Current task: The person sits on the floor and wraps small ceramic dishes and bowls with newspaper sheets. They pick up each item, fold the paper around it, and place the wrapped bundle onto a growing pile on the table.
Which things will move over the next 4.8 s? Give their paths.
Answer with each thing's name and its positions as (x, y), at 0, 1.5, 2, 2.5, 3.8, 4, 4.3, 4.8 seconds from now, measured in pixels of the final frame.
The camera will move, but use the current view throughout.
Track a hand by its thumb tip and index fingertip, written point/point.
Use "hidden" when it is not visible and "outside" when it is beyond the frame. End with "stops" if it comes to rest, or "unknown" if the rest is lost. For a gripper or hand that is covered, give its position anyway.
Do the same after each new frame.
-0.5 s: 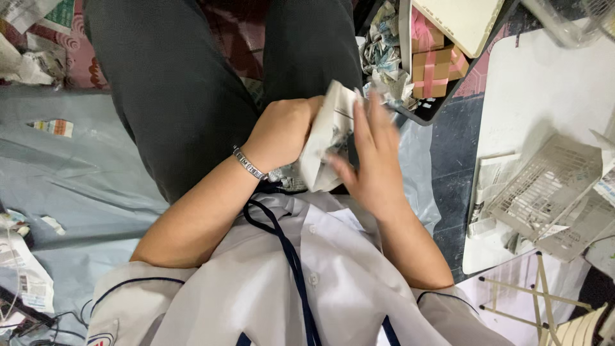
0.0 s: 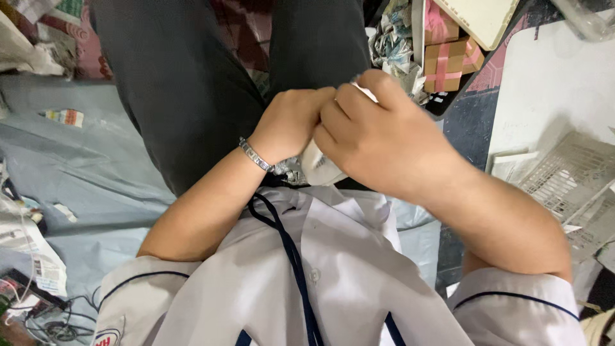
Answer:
newspaper-wrapped dish: (322, 159) (323, 136) (308, 143) (305, 146) (293, 135) stops
left hand: (335, 114)/(330, 108) (339, 105)/(315, 103) (315, 123)/(303, 120) (309, 134)/(289, 90) (294, 102)/(310, 115) (296, 110)/(310, 124) (293, 97)/(312, 126) (290, 98)/(322, 91)
right hand: (340, 135)/(333, 124) (371, 173)/(370, 145) (322, 148)/(327, 111) (317, 141)/(311, 126) (255, 179)/(288, 162) (256, 185)/(287, 168) (255, 182)/(287, 165) (257, 180)/(293, 166)

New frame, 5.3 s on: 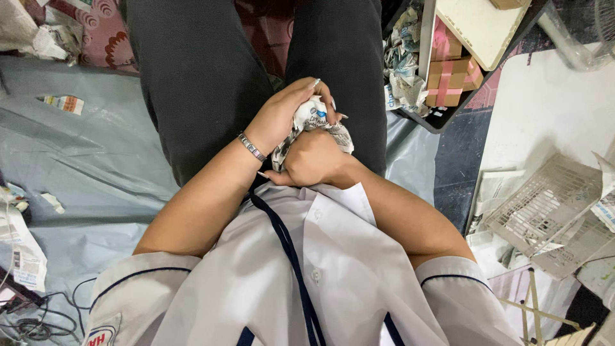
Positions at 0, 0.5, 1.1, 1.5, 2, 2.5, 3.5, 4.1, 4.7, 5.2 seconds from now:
newspaper-wrapped dish: (311, 133) (314, 134) (318, 155) (322, 169) (324, 171) (317, 168) (332, 136) (328, 146) (335, 142) (339, 145)
left hand: (312, 81)/(330, 104) (313, 88)/(326, 112) (325, 132)/(339, 144) (332, 177)/(336, 175) (325, 160)/(335, 173) (322, 155)/(340, 155) (318, 131)/(329, 97) (309, 123)/(334, 114) (308, 113)/(334, 119) (318, 135)/(335, 123)
right hand: (269, 178)/(305, 165) (270, 178)/(306, 164) (318, 161)/(353, 93) (317, 177)/(319, 152) (325, 179)/(317, 148) (319, 152)/(320, 140) (359, 120)/(352, 111) (348, 172)/(369, 150) (266, 178)/(292, 162) (270, 178)/(288, 162)

